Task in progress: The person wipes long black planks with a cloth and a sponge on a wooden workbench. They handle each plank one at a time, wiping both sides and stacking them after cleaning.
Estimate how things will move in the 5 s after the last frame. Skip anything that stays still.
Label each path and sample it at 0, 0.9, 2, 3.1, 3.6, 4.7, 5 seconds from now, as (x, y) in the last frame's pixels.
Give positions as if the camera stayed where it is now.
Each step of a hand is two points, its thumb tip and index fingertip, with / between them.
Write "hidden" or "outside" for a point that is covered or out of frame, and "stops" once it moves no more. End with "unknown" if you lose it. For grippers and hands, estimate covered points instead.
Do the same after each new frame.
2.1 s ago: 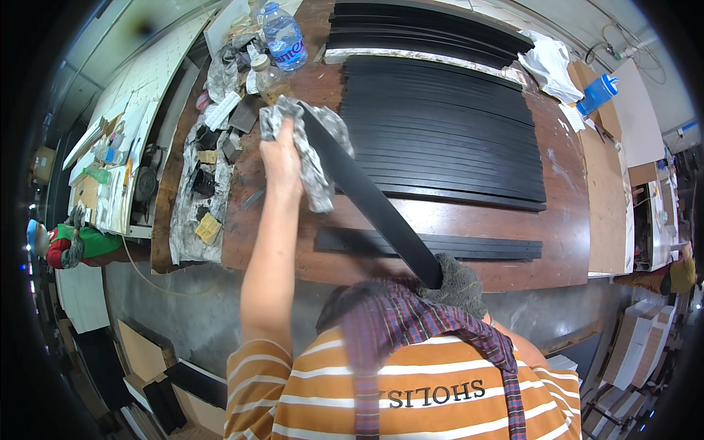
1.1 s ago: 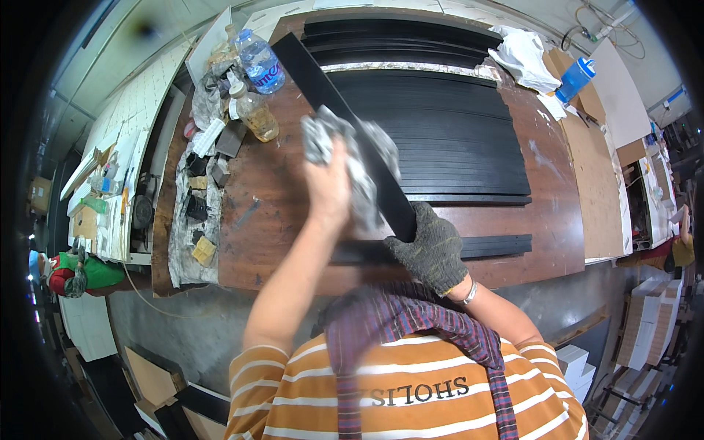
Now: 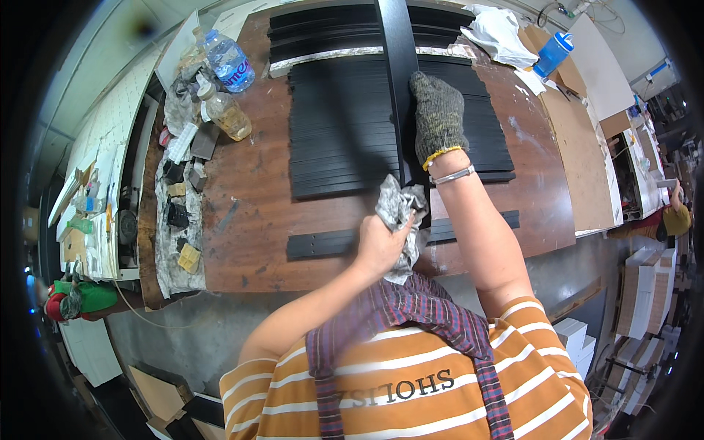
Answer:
grey stained cloth: (400, 220) (390, 197) (381, 216) (309, 173) (239, 173) (235, 206) (235, 206)
yellow sponge: (188, 257) (188, 257) (188, 257) (188, 257) (188, 257) (252, 181) (235, 211)
long black plank: (403, 93) (419, 122) (418, 126) (374, 222) (399, 233) (382, 239) (392, 238)
left hand: (410, 216)/(405, 211) (406, 196)/(404, 191) (388, 216)/(387, 211) (299, 162)/(289, 150) (272, 174)/(258, 164) (256, 211)/(256, 177) (236, 236)/(239, 206)
right hand: (415, 89)/(409, 87) (424, 88)/(415, 93) (427, 82)/(409, 96) (416, 276)/(413, 256) (409, 280)/(408, 261) (404, 282)/(406, 253) (404, 281)/(408, 252)

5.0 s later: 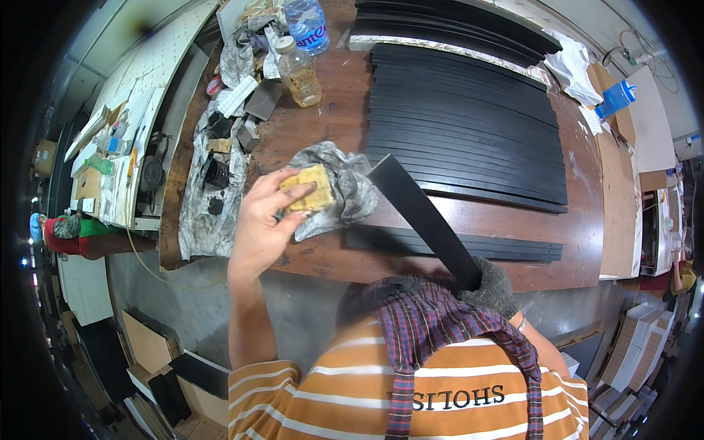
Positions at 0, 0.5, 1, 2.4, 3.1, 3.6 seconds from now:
grey stained cloth: (341, 187) (341, 187) (341, 187) (325, 183) (301, 208) (412, 207)
yellow sponge: (308, 188) (320, 168) (309, 166) (217, 204) stops
long black plank: (445, 244) (447, 244) (448, 232) (473, 209) stops
long black plank: (468, 240) (468, 240) (468, 240) (468, 240) (453, 237) (458, 225)
left hand: (301, 215)/(312, 183) (317, 200)/(328, 168) (305, 196)/(306, 166) (329, 200)/(325, 175) (294, 217)/(286, 206) (401, 235)/(413, 206)
right hand: (455, 291)/(464, 263) (455, 287)/(463, 260) (459, 285)/(457, 263) (484, 217)/(482, 206) (488, 243)/(491, 233) (478, 242)/(485, 223)

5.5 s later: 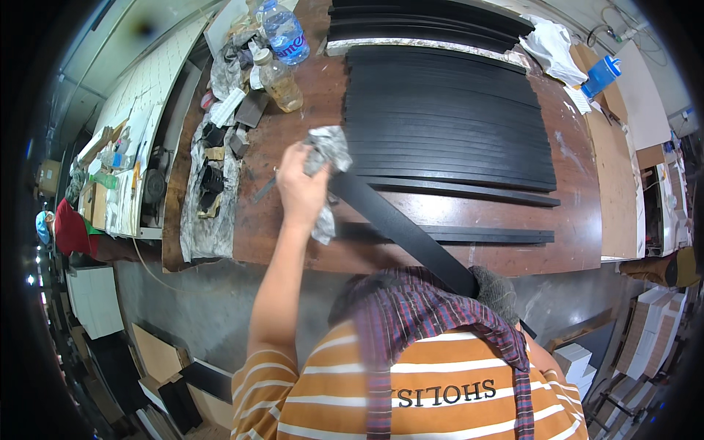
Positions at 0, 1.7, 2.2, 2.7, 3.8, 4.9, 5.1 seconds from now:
grey stained cloth: (327, 159) (314, 170) (312, 173) (347, 162) (330, 137) (270, 150) (482, 139)
long black plank: hidden hidden hidden (430, 235) (438, 169) (540, 177) (545, 178)
left hand: (327, 164)/(312, 148) (325, 177)/(323, 155) (323, 180)/(321, 159) (373, 188)/(354, 142) (326, 133)/(322, 114) (278, 147)/(266, 128) (458, 188)/(470, 89)

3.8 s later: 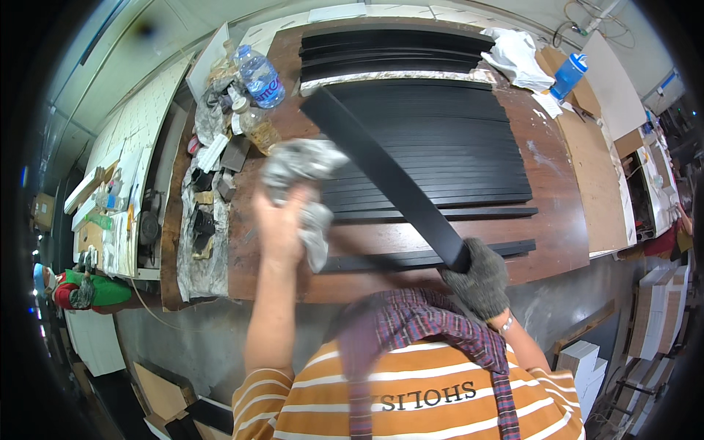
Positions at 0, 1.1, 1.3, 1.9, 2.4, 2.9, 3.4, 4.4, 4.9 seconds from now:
grey stained cloth: (305, 181) (254, 195) (438, 169) (345, 234) (302, 224) (394, 231) (329, 173) (298, 171) (381, 110)
long black plank: (409, 198) (500, 193) (502, 194) (487, 205) (415, 218) (366, 167) (362, 204) (360, 182) (374, 169)
left hand: (301, 178)/(296, 161) (261, 191)/(249, 174) (422, 217)/(422, 124) (333, 242)/(342, 201) (292, 230)/(302, 197) (407, 247)/(379, 217) (334, 169)/(326, 153) (296, 151)/(291, 141) (383, 89)/(393, 78)
right hand: (438, 271)/(457, 247) (646, 205)/(628, 188) (609, 184)/(581, 166) (609, 188)/(593, 167) (474, 247)/(476, 203) (413, 268)/(423, 242) (406, 283)/(418, 259) (399, 267)/(416, 241) (500, 85)/(482, 88)

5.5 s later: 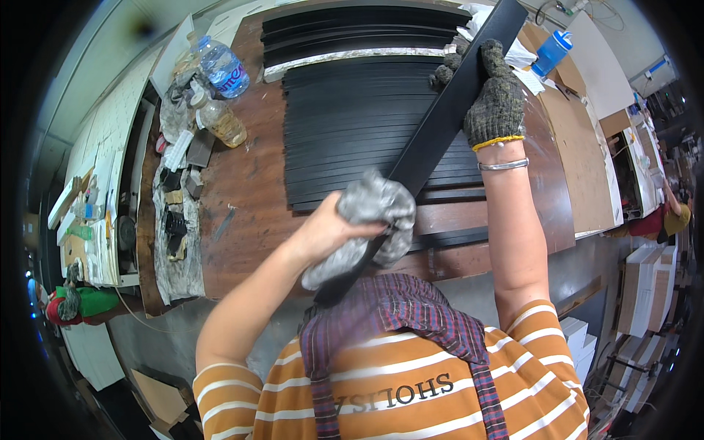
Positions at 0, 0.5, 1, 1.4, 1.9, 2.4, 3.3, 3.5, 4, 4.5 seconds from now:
grey stained cloth: (372, 220) (305, 275) (275, 272) (240, 260) (286, 225) (297, 221) (237, 228) (295, 229) (204, 187) (202, 169)
long black plank: (431, 143) (435, 162) (430, 184) (418, 205) (429, 207) (424, 202) (409, 205) stops
long black plank: (435, 238) (435, 238) (435, 238) (435, 238) (435, 238) (435, 238) (394, 236) (393, 230) (382, 223) (368, 232)
left hand: (385, 233)/(389, 212) (312, 288)/(309, 261) (288, 283)/(272, 251) (246, 262)/(232, 237) (286, 227)/(287, 219) (287, 220)/(290, 207) (237, 236)/(221, 222) (304, 237)/(283, 216) (203, 199)/(200, 186) (207, 169)/(201, 166)
right hand: (491, 41)/(464, 48) (525, 69)/(503, 72) (508, 126)/(490, 120) (514, 171)/(507, 164) (519, 192)/(514, 193) (508, 184)/(512, 182) (442, 228)/(445, 221) (436, 231)/(447, 215) (446, 257)/(453, 235) (431, 273)/(442, 252)

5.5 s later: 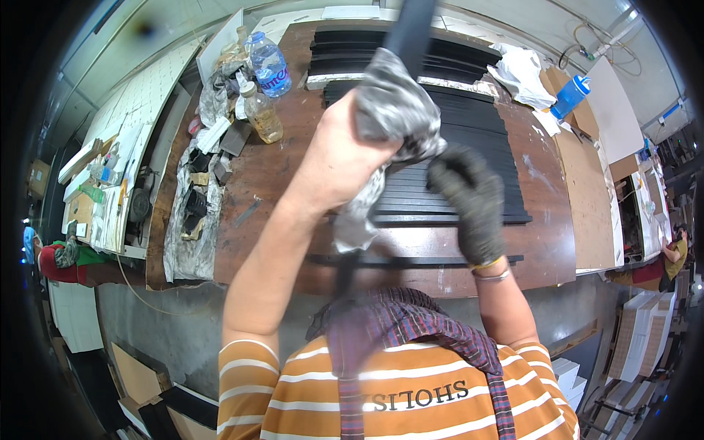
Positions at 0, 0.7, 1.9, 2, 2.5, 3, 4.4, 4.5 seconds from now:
grey stained cloth: (391, 126) (275, 170) (326, 224) (337, 202) (340, 214) (291, 178) (293, 161) (361, 217)
long black plank: (387, 121) (496, 181) (471, 204) (471, 204) (412, 214) (382, 187) (348, 216) (338, 180)
left hand: (411, 141)/(408, 112) (277, 177)/(274, 157) (330, 239)/(325, 225) (346, 229)/(338, 202) (324, 216)/(346, 193) (302, 181)/(286, 170) (301, 155)/(295, 149) (366, 205)/(353, 194)
right hand: (430, 178)/(434, 155) (588, 173)/(573, 163) (563, 170)/(537, 157) (556, 172)/(531, 161) (446, 251)/(455, 209) (416, 258)/(427, 233) (388, 287)/(401, 261) (391, 279)/(405, 257)

